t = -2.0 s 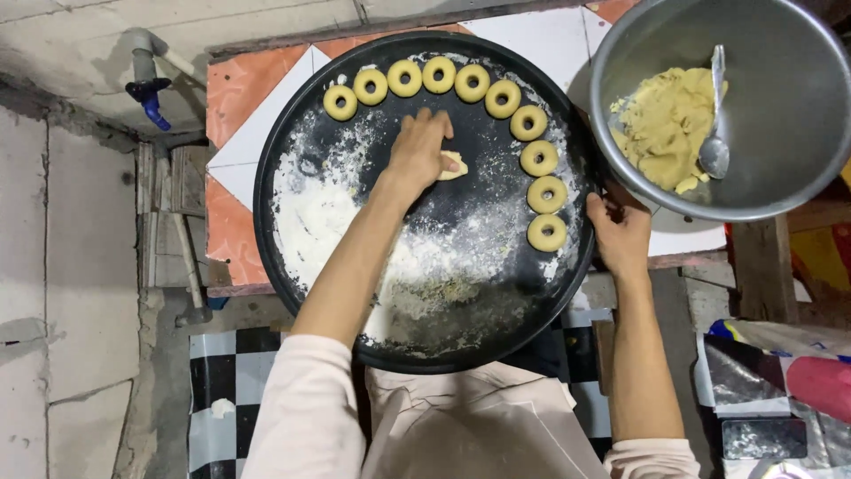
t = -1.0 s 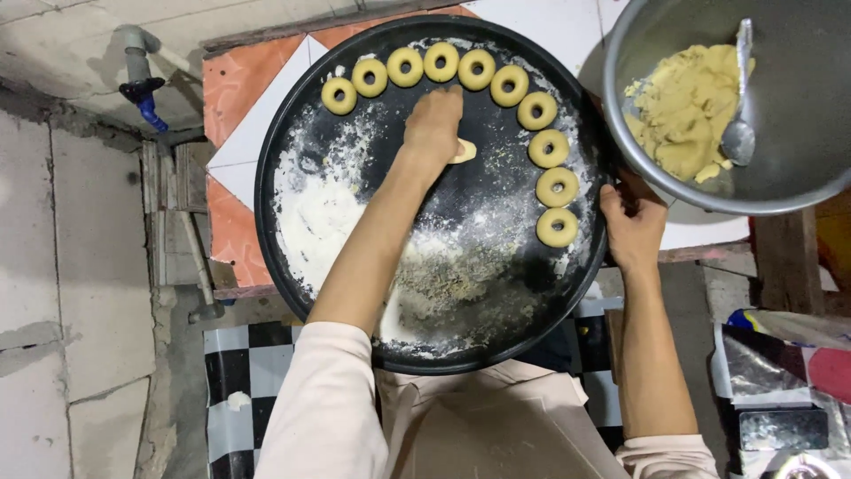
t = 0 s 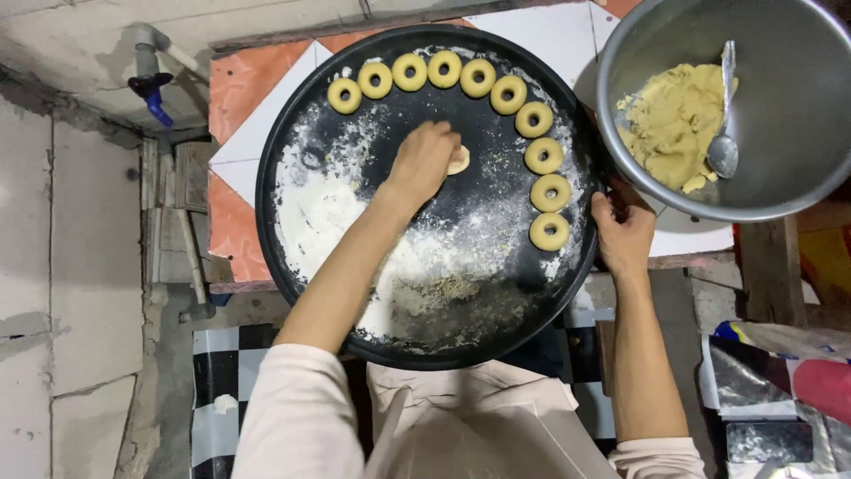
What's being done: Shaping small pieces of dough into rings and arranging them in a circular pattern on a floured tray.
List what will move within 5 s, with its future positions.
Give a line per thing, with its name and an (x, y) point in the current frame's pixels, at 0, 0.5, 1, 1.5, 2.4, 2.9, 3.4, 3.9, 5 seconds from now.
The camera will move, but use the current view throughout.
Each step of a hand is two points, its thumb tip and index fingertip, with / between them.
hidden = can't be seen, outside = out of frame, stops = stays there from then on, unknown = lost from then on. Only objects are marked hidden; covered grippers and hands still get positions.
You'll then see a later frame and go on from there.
left hand: (461, 160)/(454, 152) (443, 159)/(452, 158) (451, 192)/(449, 175) (440, 156)/(453, 123) (448, 147)/(455, 140) (440, 181)/(449, 147) (452, 147)/(450, 144) (449, 144)/(446, 104) (455, 150)/(447, 148)

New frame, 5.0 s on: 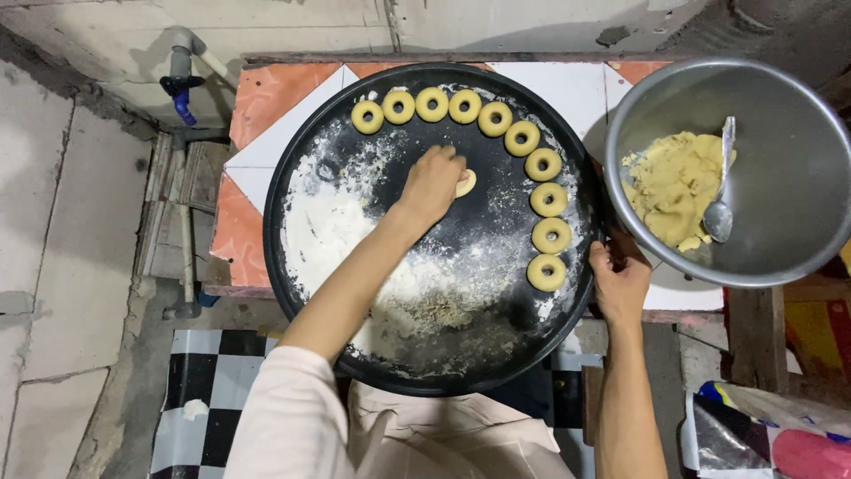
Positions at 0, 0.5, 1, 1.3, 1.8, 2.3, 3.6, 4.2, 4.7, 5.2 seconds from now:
left hand: (467, 178)/(459, 176) (466, 193)/(462, 151) (457, 204)/(456, 187) (465, 182)/(466, 147) (454, 204)/(459, 190) (469, 173)/(467, 164) (457, 208)/(459, 194) (467, 200)/(467, 178) (454, 185)/(448, 144) (453, 191)/(450, 187)

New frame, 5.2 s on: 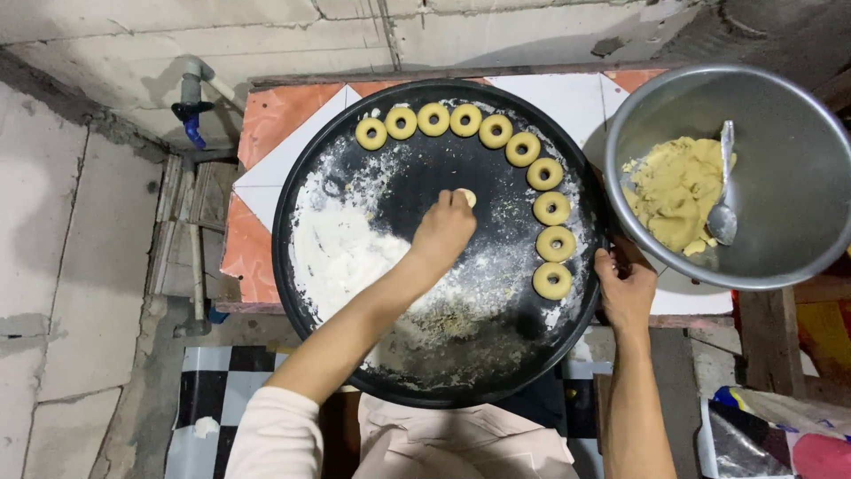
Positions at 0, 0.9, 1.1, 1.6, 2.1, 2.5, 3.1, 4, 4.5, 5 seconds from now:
small lump of yellow dough: (465, 198) (474, 195) (476, 194) (480, 198) (490, 191) (480, 205) (468, 199) (487, 207) (499, 211) hidden
left hand: (462, 208)/(459, 204) (461, 206)/(468, 194) (463, 192)/(468, 170) (469, 212)/(465, 206) (489, 202)/(476, 198) (484, 206)/(478, 165) (464, 198)/(459, 195) (376, 189)/(463, 179) (399, 212)/(409, 203) (312, 193)/(269, 180)
right hand: (599, 253)/(606, 250) (597, 253)/(603, 253) (597, 254)/(602, 257) (599, 255)/(605, 251) (601, 250)/(604, 255) (599, 248)/(600, 254) (600, 255)/(604, 268) (448, 242)/(455, 189) (511, 171)/(489, 184) (420, 208)/(412, 182)

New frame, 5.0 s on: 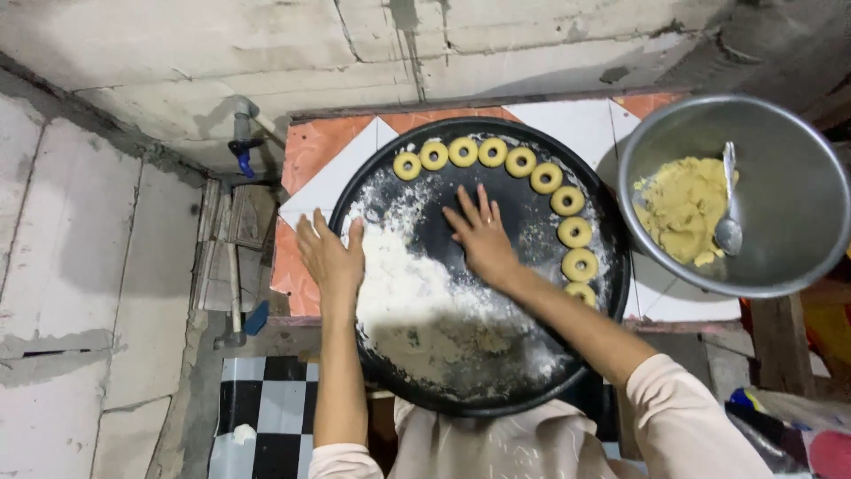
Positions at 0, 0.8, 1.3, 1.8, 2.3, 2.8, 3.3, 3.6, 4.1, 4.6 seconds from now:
right hand: (451, 230)/(443, 207) (402, 214)/(408, 179) (400, 213)/(400, 175) (400, 225)/(403, 184) (398, 244)/(392, 198) (423, 255)/(412, 205) (438, 252)/(431, 205) (404, 194)/(415, 158) (396, 236)/(397, 195) (430, 254)/(440, 205)

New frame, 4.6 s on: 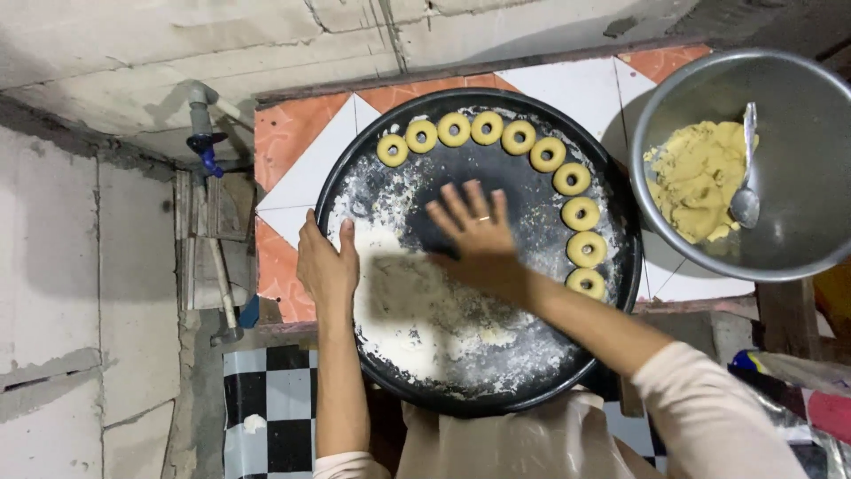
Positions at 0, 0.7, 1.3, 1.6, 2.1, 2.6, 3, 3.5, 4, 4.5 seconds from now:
left hand: (347, 223)/(310, 212) (351, 226)/(313, 214) (553, 247)/(535, 178) (500, 238)/(458, 174) (501, 206)/(467, 149) (541, 208)/(512, 146) (557, 268)/(535, 194) (516, 249)/(476, 181) (467, 194)/(449, 156) (481, 189)/(455, 149)
right hand: (423, 258)/(430, 202) (418, 265)/(419, 210) (649, 274)/(643, 268) (638, 263)/(636, 270) (632, 263)/(631, 273) (633, 265)/(631, 275) (635, 262)/(633, 268) (650, 266)/(636, 270) (660, 268)/(632, 280) (658, 270)/(632, 278)

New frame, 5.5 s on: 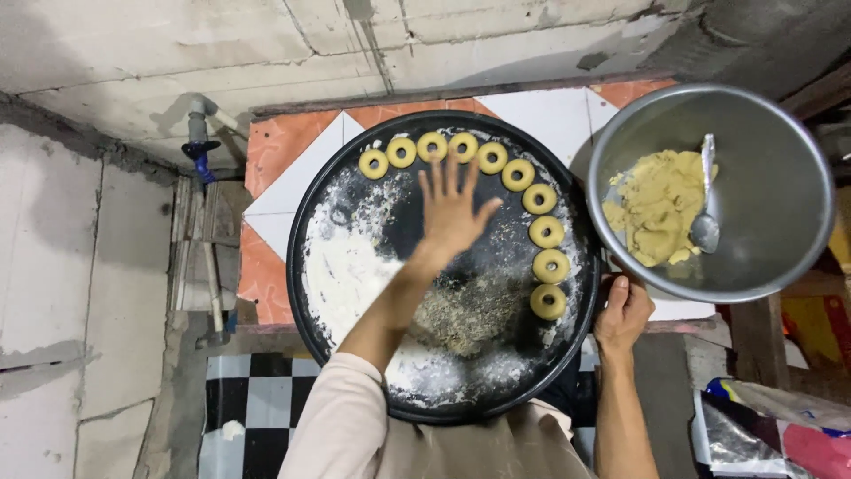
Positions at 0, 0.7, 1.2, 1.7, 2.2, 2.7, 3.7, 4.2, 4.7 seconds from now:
left hand: (498, 202)/(477, 158) (477, 193)/(451, 154) (513, 212)/(489, 166) (523, 256)/(508, 197) (353, 264)/(305, 231) (339, 289)/(286, 269) (348, 289)/(300, 263) stops
right hand: (628, 280)/(609, 286) (630, 278)/(606, 283) (632, 282)/(612, 285) (625, 277)/(606, 283) (493, 269)/(489, 235) (403, 208)/(409, 164) (382, 213)/(387, 178) (379, 246)/(375, 206) (438, 247)/(414, 207)

